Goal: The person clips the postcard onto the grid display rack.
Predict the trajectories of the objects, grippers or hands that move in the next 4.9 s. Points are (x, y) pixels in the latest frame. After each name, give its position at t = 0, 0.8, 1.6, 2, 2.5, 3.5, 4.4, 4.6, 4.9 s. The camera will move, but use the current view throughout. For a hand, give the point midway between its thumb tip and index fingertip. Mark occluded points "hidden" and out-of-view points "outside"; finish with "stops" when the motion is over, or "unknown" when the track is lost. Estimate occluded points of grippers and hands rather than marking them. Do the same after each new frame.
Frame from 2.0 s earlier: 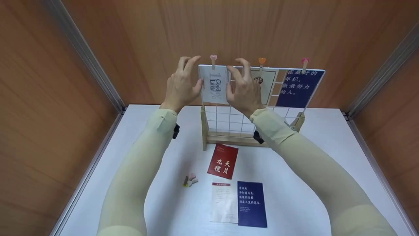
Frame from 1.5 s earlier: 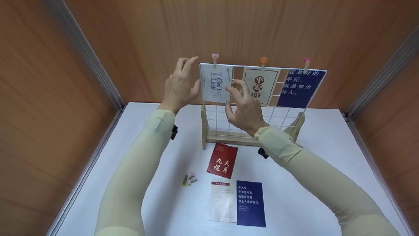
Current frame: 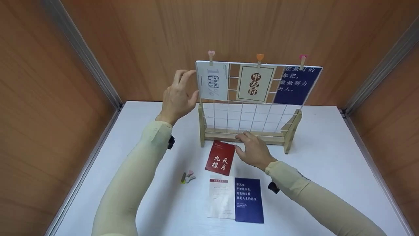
left hand: (194, 81) (200, 89) (201, 120) (194, 136) (191, 147) (185, 169) (184, 180) stops
right hand: (233, 142) (245, 174) (250, 183) (251, 184) (251, 186) (252, 185) (258, 186) (260, 186) (262, 188)

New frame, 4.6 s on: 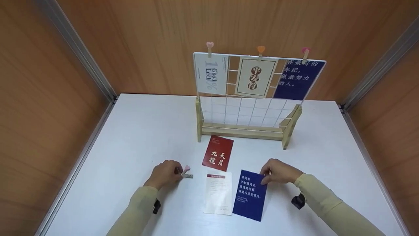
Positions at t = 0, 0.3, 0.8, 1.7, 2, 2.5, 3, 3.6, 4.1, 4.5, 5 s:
navy postcard with small white text: (250, 195) (251, 196) (253, 196) (261, 186) (262, 183) (267, 170) (269, 162) (271, 153) (273, 144) (275, 138) (277, 132)
wooden clip with yellow-green heart: hidden hidden hidden hidden hidden (178, 175) (176, 175) (176, 171) (178, 161) (185, 160) (196, 159)
left hand: (179, 176) (179, 175) (175, 178) (174, 180) (173, 177) (173, 176) (173, 175) (173, 168) (176, 162) (185, 161) (194, 160)
right hand: (258, 182) (260, 184) (260, 182) (268, 174) (270, 170) (274, 160) (277, 153) (280, 145) (281, 137) (284, 132) (285, 126)

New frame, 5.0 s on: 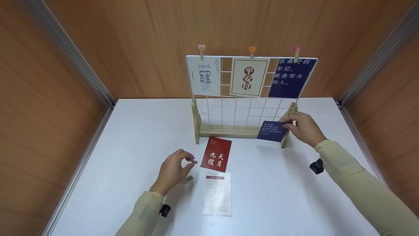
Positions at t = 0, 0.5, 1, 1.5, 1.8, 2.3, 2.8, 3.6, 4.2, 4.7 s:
navy postcard with small white text: (273, 131) (273, 123) stops
wooden clip with yellow-green heart: (192, 161) (195, 164) (196, 164) (199, 159) (203, 154) (214, 146) (223, 139) (238, 123) (251, 116) (262, 113)
left hand: (192, 162) (194, 165) (196, 166) (199, 161) (203, 156) (213, 147) (221, 139) (237, 123) (248, 117) (259, 113)
right hand: (281, 124) (283, 119) (283, 111) stops

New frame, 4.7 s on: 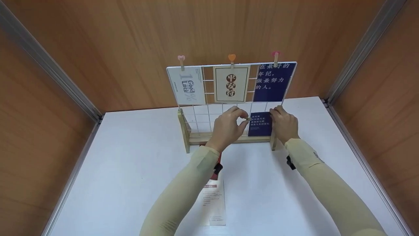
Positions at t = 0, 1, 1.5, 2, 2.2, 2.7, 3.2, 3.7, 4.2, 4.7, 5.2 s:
wooden clip with yellow-green heart: (248, 119) hidden hidden hidden hidden hidden hidden hidden hidden (264, 109) (264, 109)
left hand: (245, 119) (256, 113) (257, 113) (261, 109) (261, 109) (263, 110) (260, 110) (262, 109) (260, 112) (255, 115) (250, 120)

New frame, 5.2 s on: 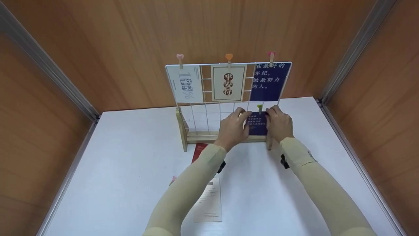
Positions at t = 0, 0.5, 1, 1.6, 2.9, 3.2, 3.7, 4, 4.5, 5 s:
left hand: (247, 119) (238, 122) (224, 127) (206, 134) (182, 148) (176, 152) (174, 161) (175, 171) (176, 179) (177, 181)
right hand: (264, 113) (263, 113) (263, 114) (257, 119) (211, 156) (207, 166) (205, 183) (206, 187) stops

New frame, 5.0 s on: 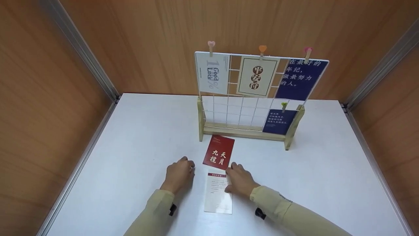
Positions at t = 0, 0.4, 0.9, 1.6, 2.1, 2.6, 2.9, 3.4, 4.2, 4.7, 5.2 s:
wooden clip with pale heart: hidden hidden hidden hidden hidden hidden hidden (190, 179) (191, 177) (192, 173) (193, 171)
left hand: (191, 169) (191, 174) (190, 175) (189, 175) (189, 175) (189, 176) (189, 174) (188, 180) (188, 179) (189, 175) (190, 171)

